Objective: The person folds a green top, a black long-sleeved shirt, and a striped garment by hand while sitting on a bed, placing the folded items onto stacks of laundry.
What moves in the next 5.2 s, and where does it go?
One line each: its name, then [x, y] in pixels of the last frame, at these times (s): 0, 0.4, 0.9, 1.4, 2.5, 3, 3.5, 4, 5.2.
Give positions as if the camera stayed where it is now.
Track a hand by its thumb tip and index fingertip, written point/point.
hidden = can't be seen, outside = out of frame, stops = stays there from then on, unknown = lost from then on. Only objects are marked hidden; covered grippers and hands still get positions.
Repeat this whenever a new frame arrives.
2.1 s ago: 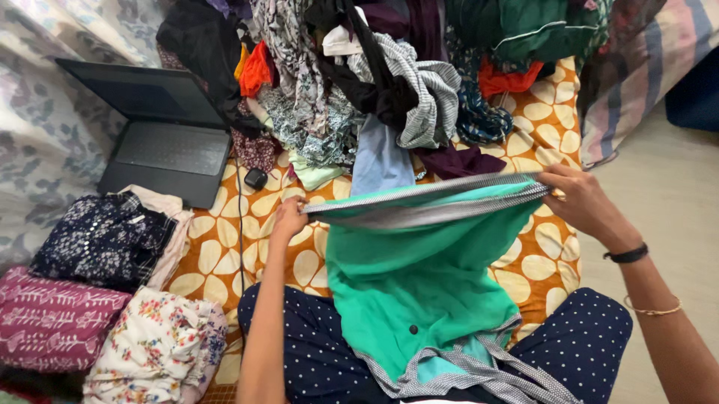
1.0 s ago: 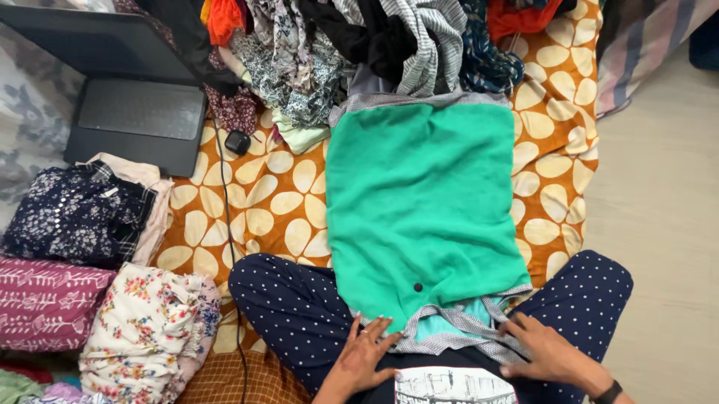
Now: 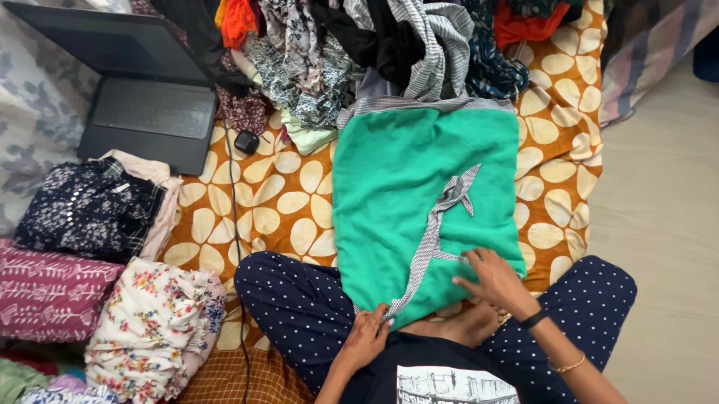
green top with checked trim: [425, 211] [424, 222] [425, 239] [426, 238] [407, 244] [396, 254] [399, 252] [424, 247] [417, 241]
left hand: [389, 322]/[386, 305] [382, 336]/[377, 315] [383, 350]/[375, 325] [388, 338]/[371, 323] [431, 347]/[421, 342] [363, 327]/[340, 324] [386, 342]/[378, 323] [439, 347]/[435, 331] [390, 320]/[412, 299]
right hand: [458, 280]/[461, 255] [497, 321]/[493, 303] [479, 342]/[493, 342] [506, 303]/[509, 300] [410, 153]/[427, 141] [325, 172]/[340, 161] [338, 166]/[338, 153] [431, 154]/[433, 151] [460, 322]/[417, 298]

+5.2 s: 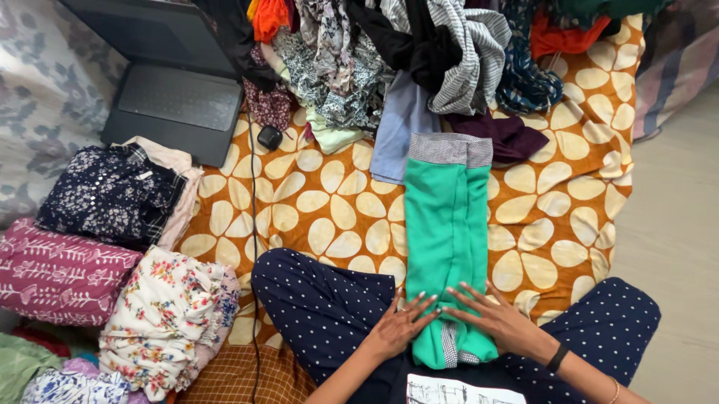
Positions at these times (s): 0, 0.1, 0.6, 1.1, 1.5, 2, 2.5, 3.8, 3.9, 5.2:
green top with checked trim: [447, 249] [449, 252] [450, 248] [452, 237] [450, 235] [447, 244] [452, 259] [440, 260] [441, 259] [352, 270]
left hand: [414, 326]/[439, 307] [414, 331]/[441, 312] [420, 357]/[437, 327] [438, 247]/[421, 228] [427, 232]/[413, 219] [423, 186]/[407, 176] [414, 270]/[434, 255] [397, 241]/[394, 252] [405, 247]/[395, 251] [309, 321]/[306, 294]
right hand: [487, 335]/[445, 306] [491, 345]/[447, 312] [475, 355]/[457, 328] [474, 242]/[470, 229] [477, 224]/[477, 213] [469, 173]/[468, 176] [488, 270]/[480, 255] [478, 231]/[476, 236] [464, 239]/[479, 244] [397, 238]/[386, 237]

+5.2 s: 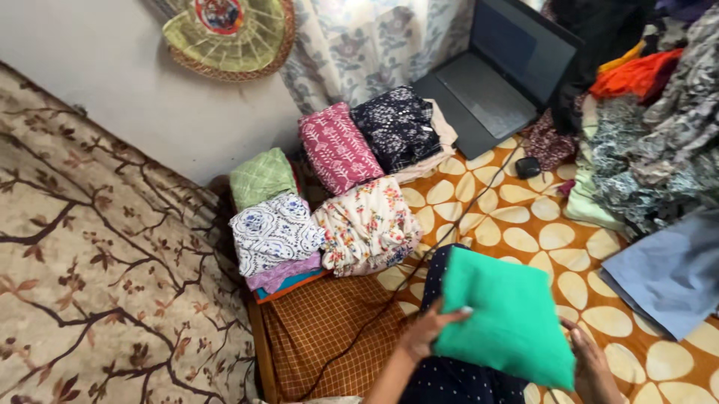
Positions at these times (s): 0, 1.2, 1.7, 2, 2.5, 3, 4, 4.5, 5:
green top with checked trim: [506, 316] [267, 193] [270, 184] [265, 179] stops
black long-sleeved shirt: outside outside outside outside outside outside outside outside [660, 376]
left hand: [469, 313]/[471, 295] [234, 185]/[243, 187] [256, 168]/[242, 154] [268, 164]/[248, 150] [538, 285]/[528, 247] [614, 391]/[607, 342] [556, 318]/[594, 308] [553, 353]/[582, 314] [562, 383]/[566, 330]

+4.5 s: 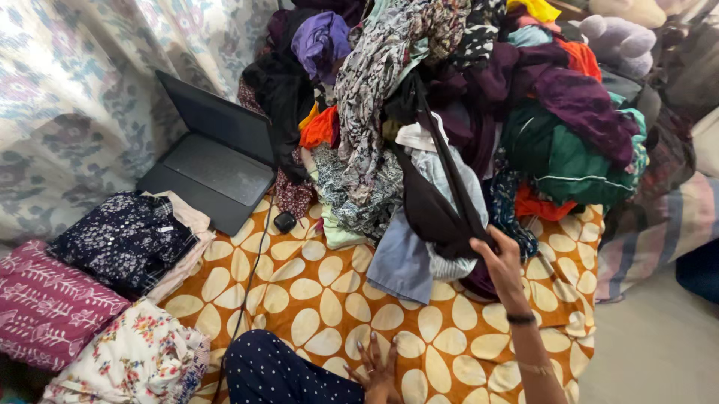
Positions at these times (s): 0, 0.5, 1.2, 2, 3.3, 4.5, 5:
black long-sleeved shirt: [440, 219] [453, 366] outside [387, 398] [390, 337] [469, 304] [424, 373]
grey and white striped garment: [463, 219] [467, 283] [447, 274] [500, 239] stops
left hand: [394, 380]/[395, 331] outside/[393, 352] outside [360, 336]/[362, 331] [310, 331]/[276, 318] [362, 313]/[381, 295] outside
right hand: [472, 240]/[476, 238] outside [445, 298]/[459, 308] outside/[411, 379] [511, 391]/[513, 371] [587, 357]/[588, 343] outside

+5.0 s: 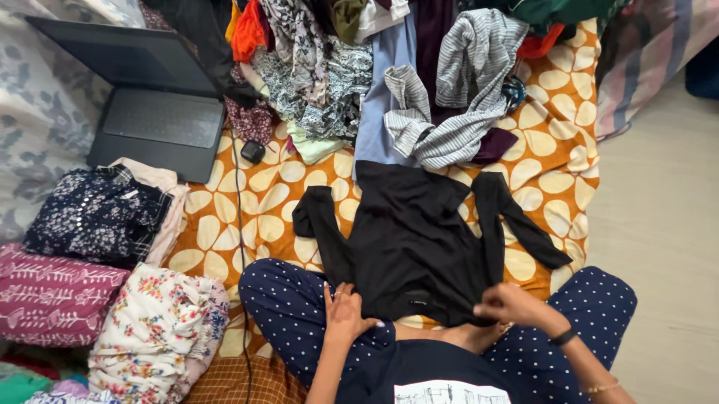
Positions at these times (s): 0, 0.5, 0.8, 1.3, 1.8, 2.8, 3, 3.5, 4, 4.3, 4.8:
left hand: [374, 324]/[357, 300] [374, 290]/[350, 284] [364, 204]/[351, 194] [350, 173]/[348, 170] [395, 203]/[394, 184] [516, 323]/[498, 291] [506, 313]/[488, 273] [473, 297]/[474, 287] [459, 300]/[448, 292] [463, 301]/[454, 294] [494, 300]/[486, 279]
right hand: [476, 317]/[482, 312] [485, 265]/[489, 247] [495, 237]/[505, 232] [470, 169]/[472, 166] [415, 209]/[410, 186] [564, 230]/[562, 234] [694, 218]/[687, 228] [716, 152]/[717, 146] [549, 185]/[562, 168] [499, 219]/[513, 213] outside

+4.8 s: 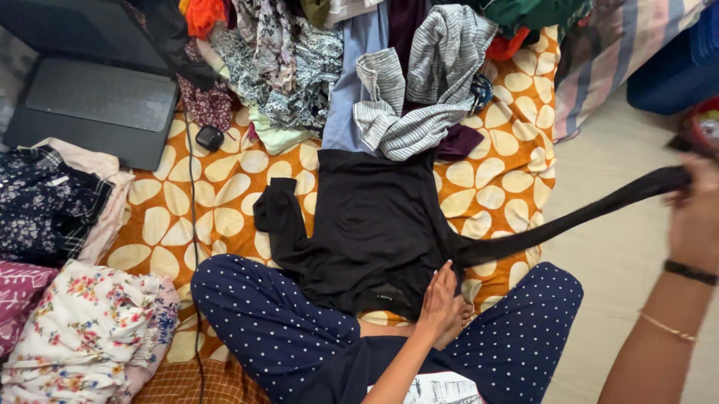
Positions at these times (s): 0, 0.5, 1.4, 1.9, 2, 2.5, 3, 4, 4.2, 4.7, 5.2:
black long-sleeved shirt: [375, 230] [374, 231] [367, 230] [380, 233] [380, 233] [379, 232] [368, 231] [391, 235] [395, 235] stops
left hand: [459, 296]/[453, 274] [444, 281]/[444, 263] [395, 277]/[396, 282] [373, 223]/[378, 228] [374, 229]/[374, 230] [310, 250]/[299, 242] [278, 225]/[261, 228] [370, 287]/[362, 266] [389, 291]/[384, 270] [398, 291]/[390, 272] [378, 291]/[371, 273]

